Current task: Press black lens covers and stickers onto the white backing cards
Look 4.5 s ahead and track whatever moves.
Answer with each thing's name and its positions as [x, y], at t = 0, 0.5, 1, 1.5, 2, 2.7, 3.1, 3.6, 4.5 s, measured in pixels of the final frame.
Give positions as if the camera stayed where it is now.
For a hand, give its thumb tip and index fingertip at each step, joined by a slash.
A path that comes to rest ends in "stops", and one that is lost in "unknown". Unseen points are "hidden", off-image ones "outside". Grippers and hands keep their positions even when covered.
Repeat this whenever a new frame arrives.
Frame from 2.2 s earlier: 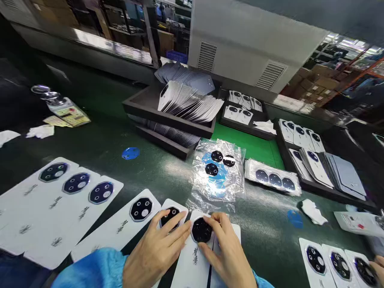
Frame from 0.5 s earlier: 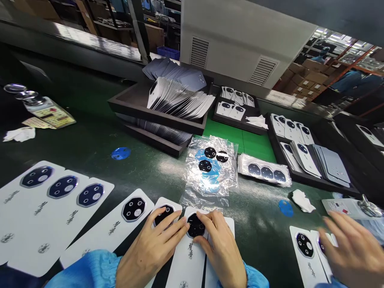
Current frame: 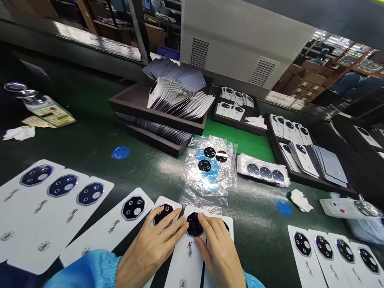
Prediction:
black round lens cover: [204, 166] [204, 166] [204, 166] [204, 166] [204, 166] [204, 166] [204, 166] [204, 165] [249, 237]
left hand: [182, 233]/[190, 224] [179, 237]/[189, 225] [177, 239]/[188, 226] [189, 243]/[201, 232] [203, 231]/[203, 208] [192, 248]/[196, 237] [186, 243]/[203, 228] [187, 241]/[203, 229] [213, 283]/[219, 263]
right hand: [203, 232]/[196, 211] [206, 234]/[198, 212] [211, 245]/[200, 228] [211, 263]/[200, 248] [209, 255]/[198, 247] [209, 253]/[198, 250] [208, 175]/[207, 168] [200, 164]/[204, 157] [250, 243]/[251, 225]

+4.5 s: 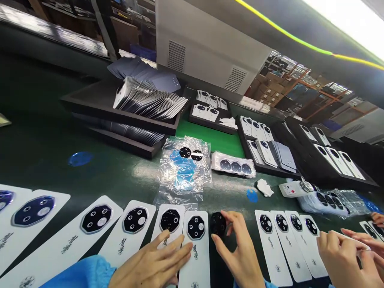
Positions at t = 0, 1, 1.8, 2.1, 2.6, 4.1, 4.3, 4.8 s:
black round lens cover: [218, 224] [211, 224] [195, 229] stops
left hand: [185, 274]/[193, 254] [186, 249]/[190, 232] [183, 252]/[189, 232] [183, 250]/[189, 230] [184, 249]/[188, 231] [186, 247]/[192, 230] stops
right hand: [219, 229]/[219, 212] [210, 229]/[211, 211] [200, 238]/[194, 218] [199, 238]/[194, 218] [199, 237]/[194, 218] [199, 235]/[199, 215] [208, 238]/[203, 222] [211, 249]/[203, 230]

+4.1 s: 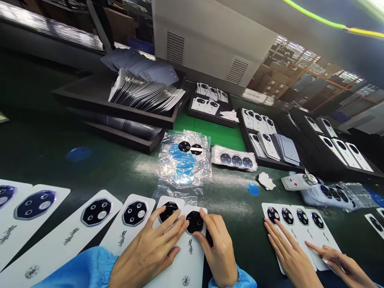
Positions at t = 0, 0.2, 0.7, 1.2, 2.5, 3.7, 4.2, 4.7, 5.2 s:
black round lens cover: [196, 149] [196, 149] [196, 149] [196, 149] [196, 149] hidden [203, 148] [210, 148] [166, 210]
left hand: [185, 239]/[191, 222] [183, 240]/[190, 223] [184, 240]/[191, 222] [184, 244]/[195, 231] [195, 230]/[193, 212] [103, 244]/[125, 239] [95, 273]/[112, 236] [112, 286]/[124, 240] [106, 230]/[118, 213]
right hand: [198, 227]/[198, 208] [208, 230]/[202, 215] [211, 240]/[202, 223] [210, 249]/[201, 235] [209, 253]/[200, 240] unknown

